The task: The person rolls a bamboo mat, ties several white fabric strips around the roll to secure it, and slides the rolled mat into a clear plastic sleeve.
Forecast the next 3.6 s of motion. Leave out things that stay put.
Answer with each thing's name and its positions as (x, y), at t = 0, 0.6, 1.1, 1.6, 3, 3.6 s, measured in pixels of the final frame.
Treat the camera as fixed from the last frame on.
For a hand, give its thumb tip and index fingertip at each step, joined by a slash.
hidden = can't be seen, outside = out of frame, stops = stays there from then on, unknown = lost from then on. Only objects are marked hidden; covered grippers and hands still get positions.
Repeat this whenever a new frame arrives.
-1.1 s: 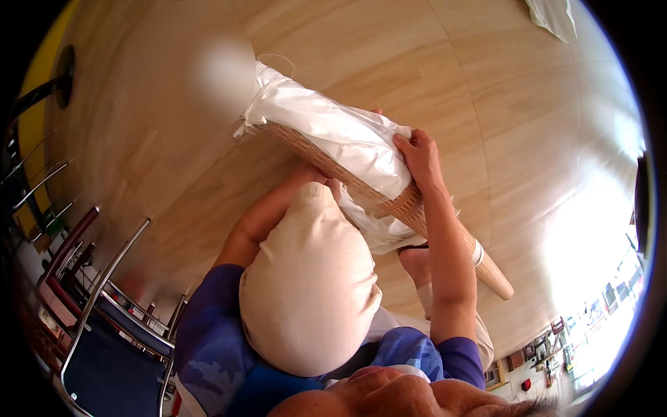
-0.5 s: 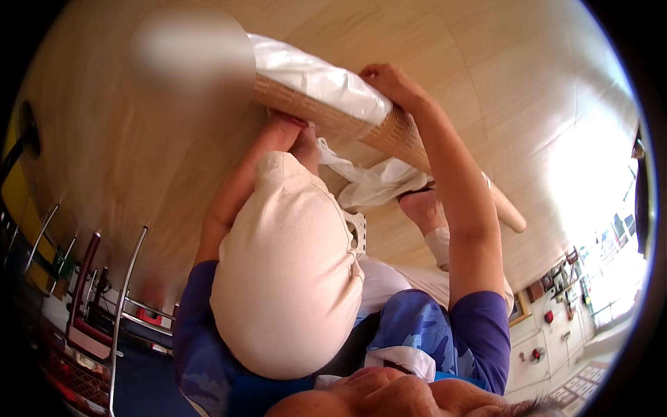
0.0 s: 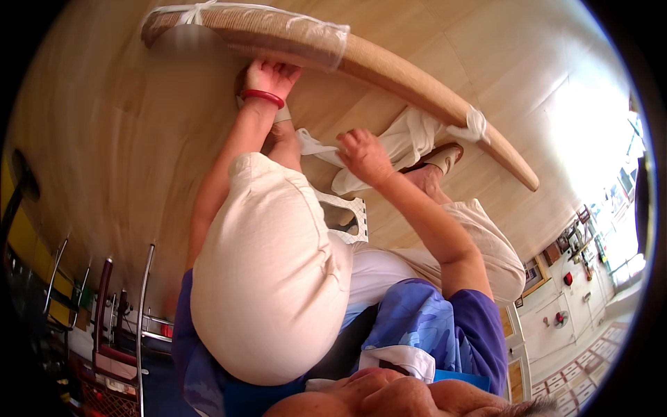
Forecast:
rolled bamboo mat with plastic-covered end: (349, 54) (397, 58) (397, 58) (397, 58) (357, 39) (342, 56)
white fabric strip: (321, 150) (372, 126) (480, 283) (586, 278) outside (376, 65)
left hand: (264, 52)/(281, 46) (268, 75)/(288, 73) (278, 309)/(416, 11) (430, 303)/(402, 254) (265, 42)/(272, 37) (268, 40)/(289, 32)
right hand: (344, 150)/(343, 139) (406, 135)/(402, 131) (515, 270)/(503, 208) (609, 242)/(609, 224) outside (324, 9)/(330, 19)

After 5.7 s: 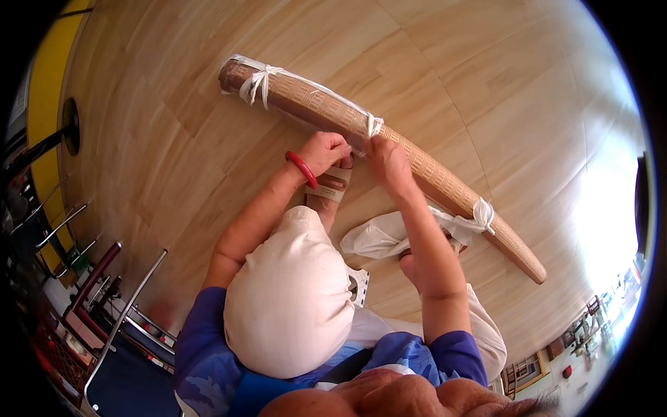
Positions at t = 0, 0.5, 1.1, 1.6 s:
white fabric strip: (373, 128) (366, 136) (359, 139) (341, 156)
left hand: (348, 149)/(346, 158) (353, 152)/(355, 157) (361, 121)/(356, 136) (368, 133)/(370, 126)
right hand: (366, 142)/(373, 148) (345, 178)/(348, 180) (330, 197)/(332, 198) (328, 188)/(330, 189)

